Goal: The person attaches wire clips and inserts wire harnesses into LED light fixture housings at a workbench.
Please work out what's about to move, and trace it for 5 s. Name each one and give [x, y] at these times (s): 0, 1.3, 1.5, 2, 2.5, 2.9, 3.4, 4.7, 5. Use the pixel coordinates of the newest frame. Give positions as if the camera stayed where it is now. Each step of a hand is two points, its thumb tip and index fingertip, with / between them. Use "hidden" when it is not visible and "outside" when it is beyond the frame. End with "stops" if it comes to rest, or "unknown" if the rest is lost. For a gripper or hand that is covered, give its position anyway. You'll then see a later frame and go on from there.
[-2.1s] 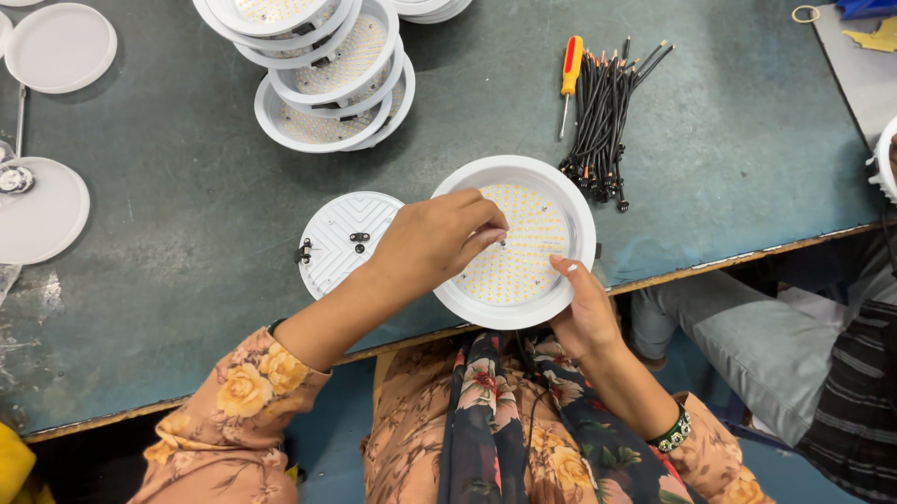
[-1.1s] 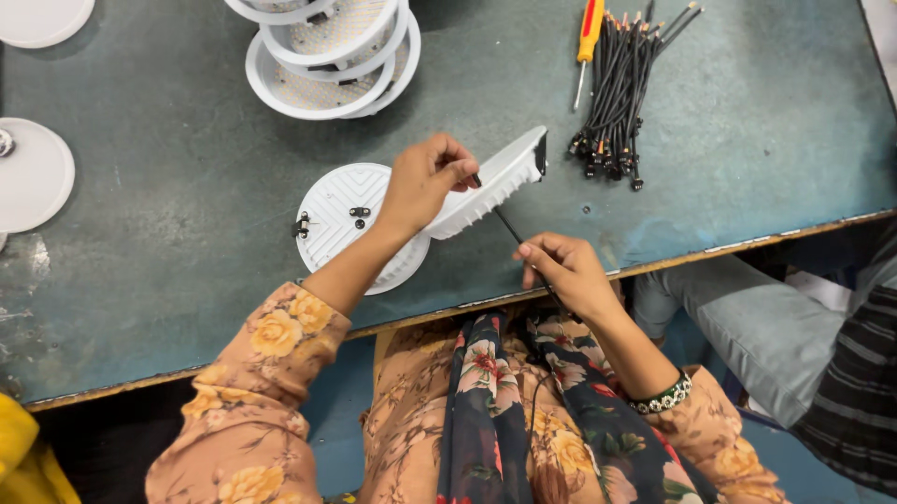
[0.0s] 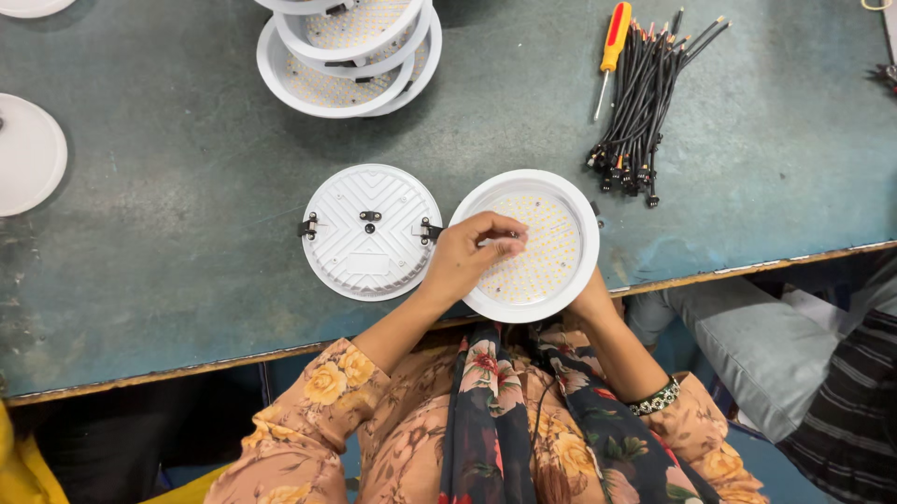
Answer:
left hand: [514, 242]/[518, 230] [532, 250]/[525, 241] [528, 245]/[518, 237] [528, 252]/[523, 242] [528, 253]/[520, 243] [526, 253]/[517, 244] [524, 256]/[520, 247] [528, 264]/[519, 255] [517, 278]/[507, 222]
right hand: [544, 255]/[540, 236] [558, 241]/[567, 236] [532, 238]/[549, 231] [537, 241]/[545, 246] [541, 230]/[549, 252] [534, 242]/[544, 248] [541, 241]/[549, 261] [657, 153]/[637, 200] [623, 274]/[617, 274]

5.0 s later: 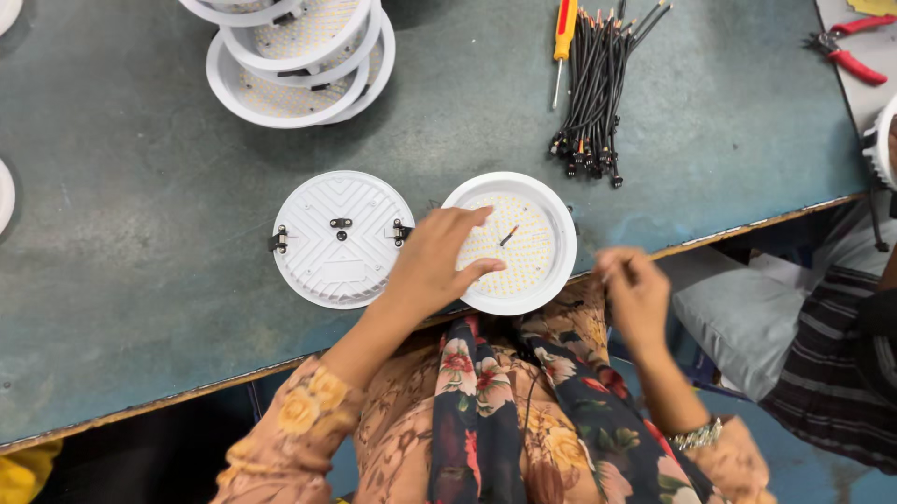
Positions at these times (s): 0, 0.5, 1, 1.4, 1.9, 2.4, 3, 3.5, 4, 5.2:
white round LED light housing: [507, 242] [550, 250] [716, 133] [763, 73] stops
white round LED light housing: [343, 239] [343, 239] [343, 239] [343, 239] [384, 239] [419, 192] [414, 195] [422, 205] [434, 215] [434, 215]
black wire harness with connector: [506, 239] [552, 244] [716, 134] [747, 111] stops
black wire harness with connector: hidden hidden hidden hidden hidden hidden [635, 93] [638, 109] [541, 225] [551, 275]
left hand: [502, 268]/[488, 213] [496, 195]/[480, 189] [455, 198]/[446, 166] [307, 234]/[265, 206] [343, 212]/[339, 211] [373, 184]/[377, 168] [366, 191]/[371, 177] [383, 200]/[372, 190] [471, 231]/[502, 217] [502, 280]/[505, 264]
right hand: [606, 258]/[600, 259] [607, 294]/[573, 266] [736, 160]/[708, 146] [526, 237]/[535, 201] [438, 281]/[459, 209] [654, 138]/[651, 130] [653, 54]/[651, 63] [647, 75]/[656, 65] [548, 221]/[544, 211] [531, 277]/[527, 269]

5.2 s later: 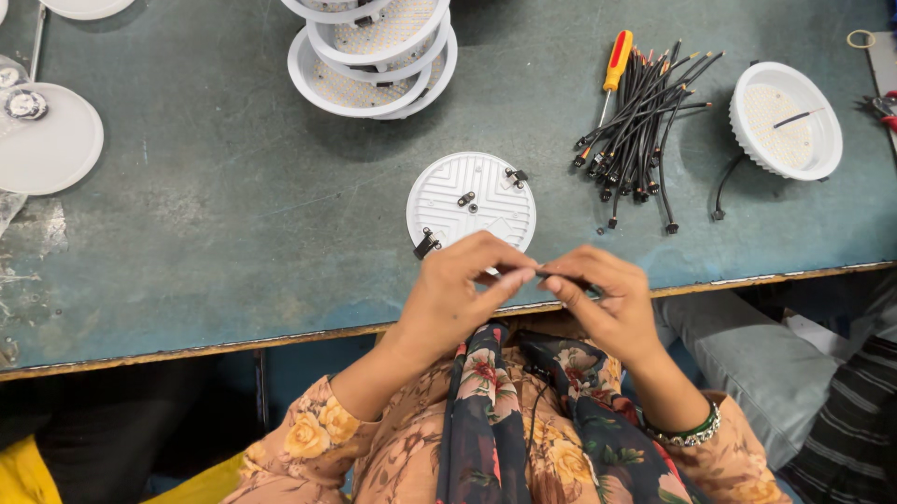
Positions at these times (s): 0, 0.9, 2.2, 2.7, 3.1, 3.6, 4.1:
white round LED light housing: [471, 213] [484, 269] [498, 208] stops
black wire harness with connector: [572, 280] [598, 296] [547, 251] [542, 248] [555, 251] [545, 250] [546, 242]
left hand: [525, 278]/[529, 264] [465, 307]/[494, 283] [489, 239]/[476, 207] [493, 243]/[480, 206] stops
right hand: [552, 282]/[549, 274] [590, 250]/[582, 247] [524, 238]/[527, 231] [526, 238]/[532, 233] [532, 244]/[536, 225] [523, 234]/[528, 229] [524, 229]/[531, 225]

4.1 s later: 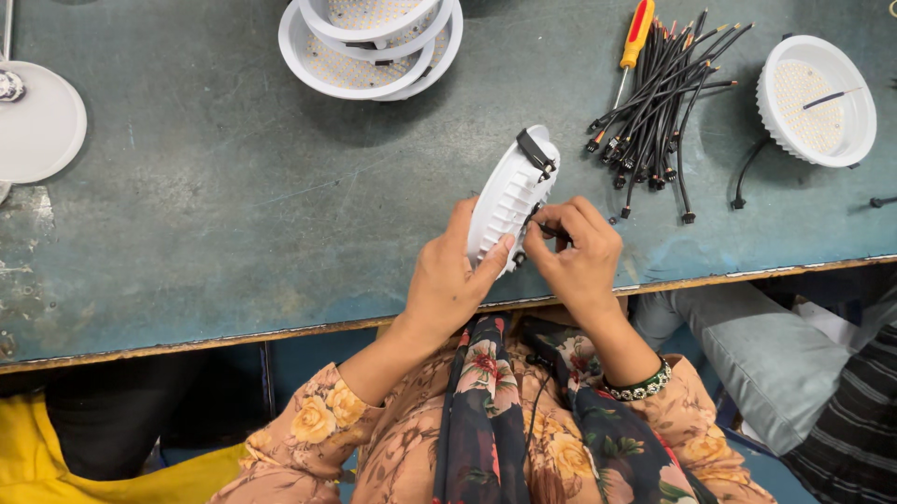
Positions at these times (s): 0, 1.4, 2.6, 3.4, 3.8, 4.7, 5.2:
white round LED light housing: [513, 202] [516, 202] [518, 207] [572, 243] [580, 249] [534, 234] [547, 233]
black wire harness with connector: [558, 238] [550, 244] [554, 247] hidden hidden [598, 284] [604, 281]
left hand: [508, 241]/[489, 201] [509, 244]/[496, 211] [512, 275]/[497, 242] [529, 320]/[534, 313] [531, 326]/[535, 315] [513, 301]/[490, 265] [525, 312]/[501, 275]
right hand: [534, 224]/[542, 220] [527, 227]/[534, 217] [549, 239]/[545, 226] [599, 269]/[598, 233] [586, 291]/[608, 253] [566, 267]/[578, 258] [572, 258]/[585, 259]

